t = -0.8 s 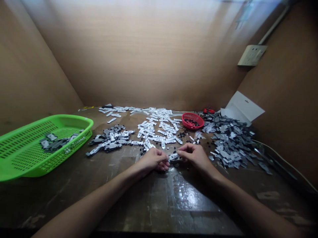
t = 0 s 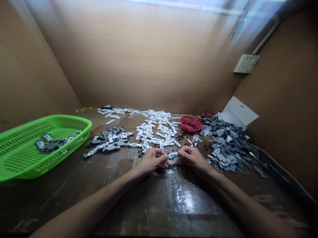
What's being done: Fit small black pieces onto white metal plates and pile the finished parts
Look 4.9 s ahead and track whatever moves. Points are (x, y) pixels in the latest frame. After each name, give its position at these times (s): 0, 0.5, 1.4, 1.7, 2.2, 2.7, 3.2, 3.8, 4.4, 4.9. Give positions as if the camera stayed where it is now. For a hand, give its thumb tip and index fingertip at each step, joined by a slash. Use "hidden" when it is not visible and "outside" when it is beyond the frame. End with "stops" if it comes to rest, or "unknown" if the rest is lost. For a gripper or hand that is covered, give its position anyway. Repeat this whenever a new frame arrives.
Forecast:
grey metal plate: hidden hidden (202, 131) (178, 150) (174, 150) (174, 155) (172, 156) (172, 155) (174, 156) (175, 157)
left hand: (170, 155)/(168, 159) (150, 141)/(149, 141) (168, 149)/(166, 145) (176, 159)/(173, 158) (170, 153)/(166, 154) (170, 156)/(168, 159) (170, 156)/(168, 160) stops
right hand: (180, 152)/(184, 157) (199, 137)/(196, 136) (202, 134)/(202, 133) (178, 153)/(178, 152) (193, 143)/(192, 142) (192, 144)/(191, 144) (179, 156)/(180, 156) (182, 153)/(183, 153) (197, 144)/(196, 145) (194, 142)/(193, 144)

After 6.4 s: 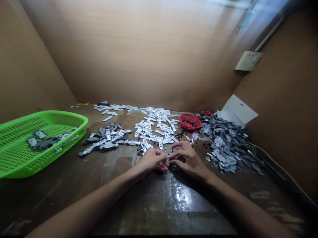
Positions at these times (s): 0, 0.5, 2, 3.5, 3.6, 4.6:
grey metal plate: (170, 159) (175, 160) (176, 159) (174, 156) (174, 155) (136, 126)
white metal plate: hidden hidden (177, 153) (174, 153) (173, 152) (135, 123)
left hand: (170, 156)/(169, 161) (170, 160)/(169, 163) (171, 157)/(169, 161) (170, 155)/(168, 159) (171, 154)/(168, 159) (137, 132)/(137, 133)
right hand: (175, 160)/(171, 158) (178, 142)/(175, 141) (184, 148)/(182, 147) (181, 149)/(180, 149) (181, 150)/(179, 152) (201, 133)/(197, 133)

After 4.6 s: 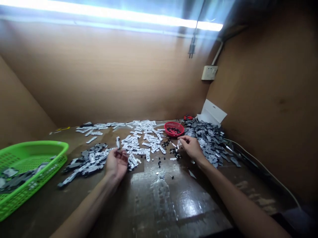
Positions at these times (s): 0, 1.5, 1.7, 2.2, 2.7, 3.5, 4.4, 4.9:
left hand: (120, 150)/(120, 151) (97, 156)/(96, 154) (106, 147)/(103, 140) (152, 170)/(156, 164) (151, 166)/(155, 165) (150, 165)/(149, 167) (147, 166)/(145, 167) (150, 167)/(149, 167)
right hand: (181, 140)/(178, 139) (192, 137)/(190, 136) (200, 137)/(200, 138) (195, 139)/(193, 139) (171, 147)/(167, 144) (155, 160)/(153, 159) (176, 146)/(174, 146) (169, 149)/(168, 150)

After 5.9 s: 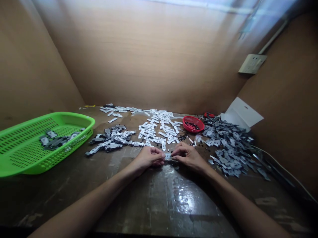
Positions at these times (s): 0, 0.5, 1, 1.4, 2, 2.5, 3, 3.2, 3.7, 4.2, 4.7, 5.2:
grey metal plate: (169, 157) (169, 156) (171, 156) (171, 155) (171, 155) (170, 156) (171, 156) (172, 156) (172, 157) (172, 159) (171, 161) (172, 166)
left hand: (166, 155)/(165, 157) (166, 154)/(164, 156) (167, 154)/(164, 158) (166, 154)/(163, 159) (167, 155)/(164, 159) (167, 155)/(164, 159) (167, 155)/(164, 159) (167, 155)/(164, 160) (167, 156)/(164, 160) (167, 157)/(164, 162) (168, 159)/(164, 163) (169, 163)/(165, 167)
right hand: (174, 157)/(173, 156) (178, 150)/(177, 151) (177, 152)/(180, 159) (194, 148)/(194, 149) (197, 146)/(193, 146) (196, 149)/(193, 149) (192, 149)/(191, 148) (192, 150)/(190, 150) (193, 149)/(190, 148) (189, 143)/(188, 142) (183, 147)/(181, 146) (171, 153)/(167, 152)

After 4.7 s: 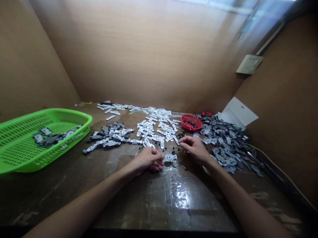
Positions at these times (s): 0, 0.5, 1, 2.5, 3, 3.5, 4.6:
white metal plate: hidden hidden hidden hidden (178, 140) (170, 152) (169, 156)
right hand: (182, 144)/(180, 144) (169, 150)/(166, 150) (170, 152)/(169, 152) (171, 139)/(167, 140) (184, 141)/(181, 137) (177, 150)/(176, 150) (174, 152)/(174, 152)

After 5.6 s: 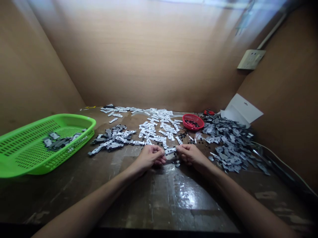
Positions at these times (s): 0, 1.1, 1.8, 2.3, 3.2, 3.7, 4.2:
grey metal plate: (170, 153) (170, 152) (131, 134) hidden hidden hidden hidden
white metal plate: (170, 151) (170, 151) (130, 131) hidden hidden hidden hidden
left hand: (167, 151)/(165, 155) (172, 154)/(172, 152) (131, 132)/(132, 133) (121, 127)/(130, 125) (170, 155)/(166, 158) (169, 153)/(166, 157) (167, 152)/(165, 156)
right hand: (179, 147)/(180, 154) (175, 152)/(177, 155) (206, 133)/(202, 130) (214, 142)/(208, 137) (178, 154)/(174, 146) (193, 139)/(191, 139) (191, 139)/(188, 138)

